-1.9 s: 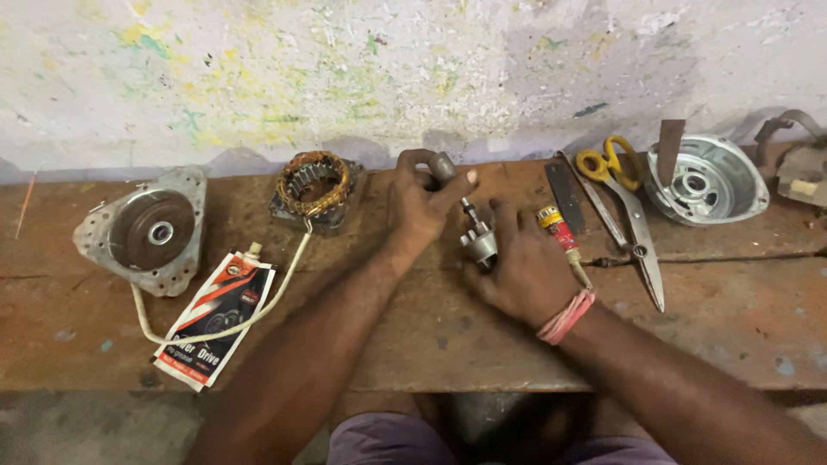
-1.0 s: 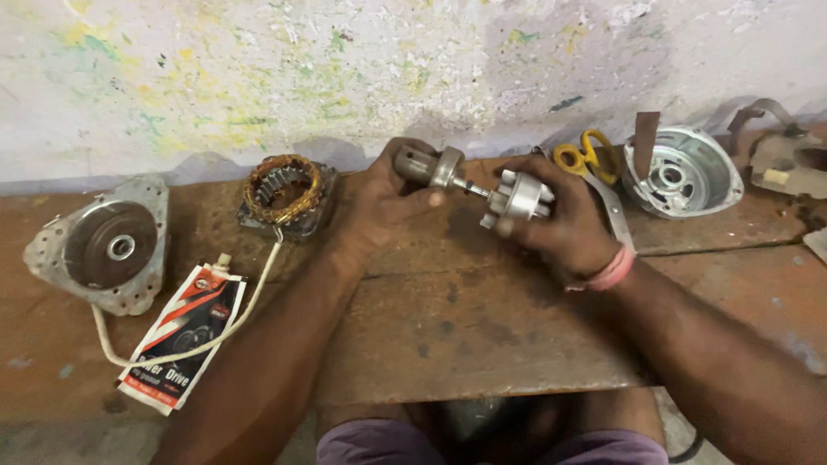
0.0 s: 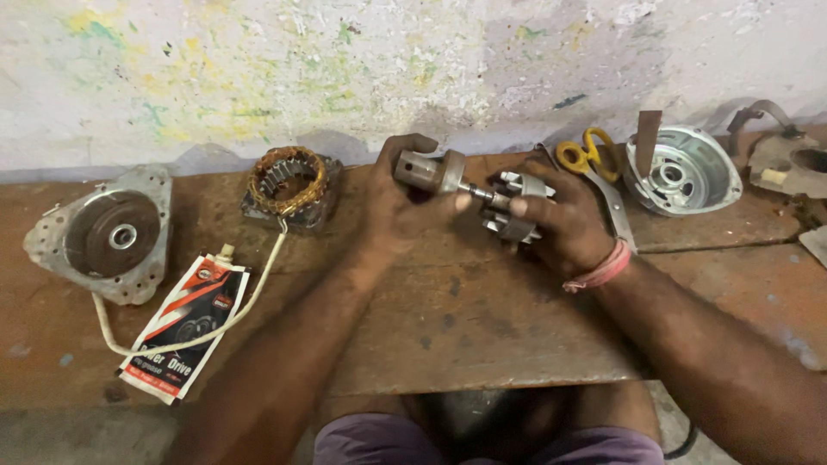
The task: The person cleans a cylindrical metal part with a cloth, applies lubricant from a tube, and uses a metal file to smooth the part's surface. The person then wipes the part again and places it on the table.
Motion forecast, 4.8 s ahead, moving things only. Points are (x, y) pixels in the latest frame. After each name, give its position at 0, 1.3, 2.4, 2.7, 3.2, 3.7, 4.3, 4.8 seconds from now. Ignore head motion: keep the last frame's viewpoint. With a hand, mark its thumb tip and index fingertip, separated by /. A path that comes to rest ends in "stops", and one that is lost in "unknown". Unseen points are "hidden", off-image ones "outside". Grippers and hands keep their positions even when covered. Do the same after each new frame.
cylindrical flanged metal hub: (432, 172) (423, 170) (433, 174) (429, 172) (391, 151) (440, 205) (456, 207) (460, 215)
silver motor rotor with shaft: (516, 208) (530, 201) (517, 211) (522, 206) (613, 138) (575, 184) (570, 182) (598, 196)
left hand: (460, 199)/(438, 149) (404, 153)/(423, 144) (454, 207)/(435, 144) (455, 187)/(437, 158) (406, 160)/(394, 137) (430, 178)/(441, 175) (450, 192)/(460, 177) (460, 223)/(463, 195)
right hand: (510, 214)/(495, 179) (529, 205)/(516, 172) (511, 200)/(499, 187) (495, 234)/(507, 174) (572, 163)/(615, 109) (558, 211)/(581, 163) (550, 214)/(547, 175) (530, 251)/(525, 232)

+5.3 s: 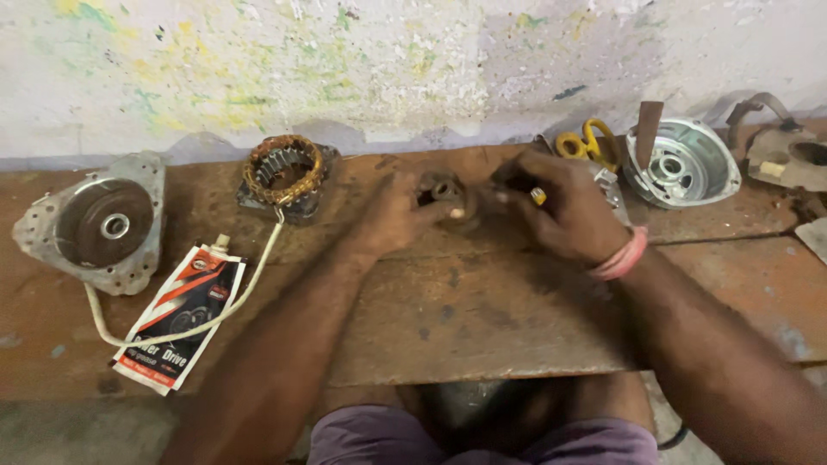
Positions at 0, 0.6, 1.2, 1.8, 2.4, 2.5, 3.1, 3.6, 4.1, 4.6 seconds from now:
left hand: (458, 210)/(462, 189) (460, 201)/(457, 174) stops
right hand: (510, 200)/(500, 186) (476, 186)/(474, 176) (479, 187)/(480, 178) (476, 184)/(485, 181) (482, 190)/(479, 180) (484, 191)/(480, 182) (476, 187)/(480, 179) stops

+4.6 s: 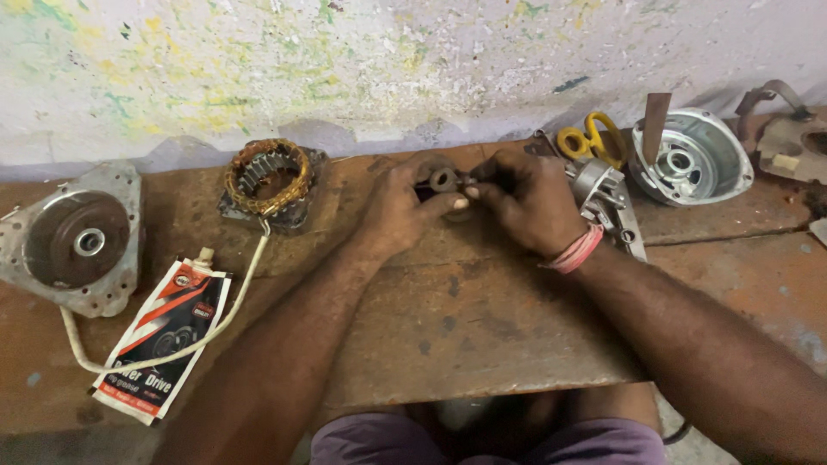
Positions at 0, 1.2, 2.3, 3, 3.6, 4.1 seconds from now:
right hand: (474, 188)/(478, 181) (476, 180)/(486, 186) (459, 180)/(476, 187) (462, 185)/(475, 183) (459, 188)/(476, 185) (462, 197)/(475, 187)

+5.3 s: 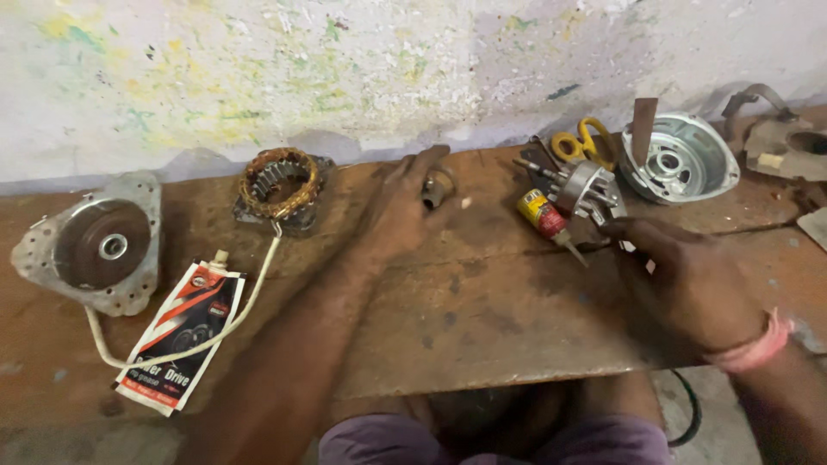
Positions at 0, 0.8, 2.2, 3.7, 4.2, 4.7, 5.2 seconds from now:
cylindrical flanged metal hub: (435, 187) (424, 189) (429, 190) (426, 202) stops
flat dark metal file: (532, 158) (532, 158) (532, 158) (532, 158) (525, 160) (546, 142) (568, 123)
small dark screw: hidden hidden (469, 185) hidden (414, 159) (423, 164) (423, 169)
left hand: (463, 202)/(445, 151) (445, 169)/(432, 181) (439, 199)/(437, 163) (424, 173)/(428, 156) (403, 164)/(407, 147) (413, 171)/(417, 152) (416, 174)/(420, 158)
right hand: (618, 276)/(604, 246) (520, 224)/(517, 216) (479, 196)/(479, 183) (555, 141)/(550, 123) (530, 161)/(526, 147) (519, 154)/(537, 143) (574, 83)/(586, 77)

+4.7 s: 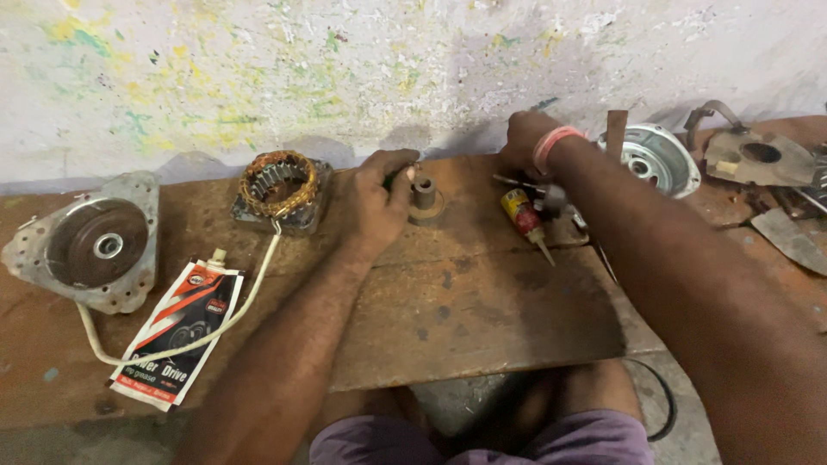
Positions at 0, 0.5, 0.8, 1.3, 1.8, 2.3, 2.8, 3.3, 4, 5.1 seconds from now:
cylindrical flanged metal hub: (424, 199) (424, 199) (424, 199) (424, 199) (424, 199) (424, 199) (424, 199) (424, 194) (414, 193) (383, 194)
silver motor rotor with shaft: (552, 199) (552, 199) (552, 199) (552, 199) (552, 199) (466, 199) (586, 197) (616, 195) stops
small red and yellow nozzle tube: (523, 216) (523, 216) (523, 216) (523, 216) (633, 197) (672, 239) stops
flat dark metal file: (530, 147) (550, 130) (512, 104) (498, 197) (498, 197) (498, 197) (498, 197) (498, 197) (488, 195) (486, 178)
small dark screw: (417, 165) (417, 170) hidden hidden hidden (408, 169) (416, 169) (449, 191) hidden (469, 197)
left hand: (409, 171)/(412, 153) (410, 174)/(415, 160) (410, 173)/(413, 160) (402, 169)/(405, 155) (400, 164)/(403, 151) (400, 171)/(403, 157) (408, 168)/(411, 156) (438, 191)/(440, 184) (415, 178)/(407, 168) (456, 168)/(454, 165)
right hand: (504, 160)/(521, 150) (554, 94)/(564, 89) (539, 115)/(559, 126) (456, 310)/(450, 275) (621, 197)/(647, 176) (462, 224)/(459, 176) (590, 201)/(568, 178) (538, 218)/(535, 194) (499, 208)/(504, 188) (494, 203)/(507, 184)

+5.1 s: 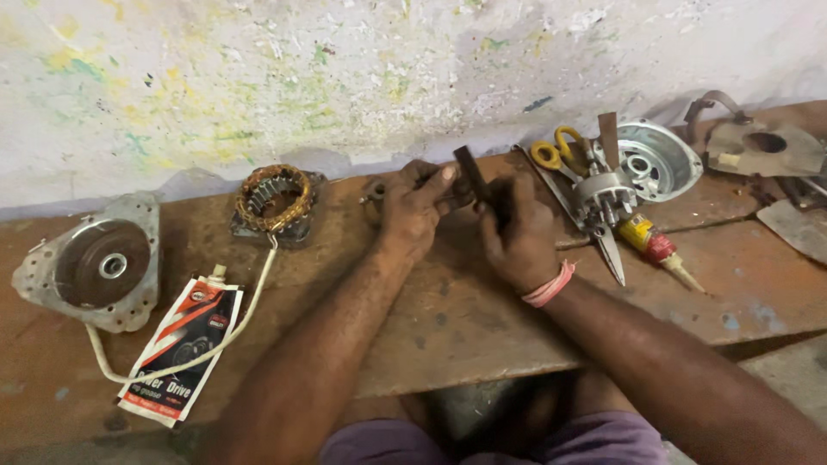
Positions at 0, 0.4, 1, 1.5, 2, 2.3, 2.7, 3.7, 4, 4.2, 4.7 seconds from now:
flat dark metal file: (474, 180) (462, 180) (471, 171) (467, 158) (467, 173) (476, 161) (461, 177) (458, 171) (458, 171) (451, 193) (493, 153)
left hand: (447, 169)/(446, 167) (440, 167)/(441, 165) (454, 177)/(452, 170) (444, 171)/(440, 173) (455, 179)/(452, 178) (458, 182)/(455, 180) (449, 170)/(439, 180) (442, 164)/(436, 184) (445, 164)/(444, 180) (439, 164)/(438, 185) (442, 168)/(453, 177)
right hand: (485, 204)/(497, 184) (477, 220)/(478, 182) (482, 208)/(481, 173) (475, 208)/(480, 173) (480, 209)/(483, 172) (479, 215)/(485, 173) (473, 220)/(476, 177) (473, 223)/(471, 186) (475, 220)/(474, 182) (474, 226)/(470, 187) (506, 197)/(519, 151)

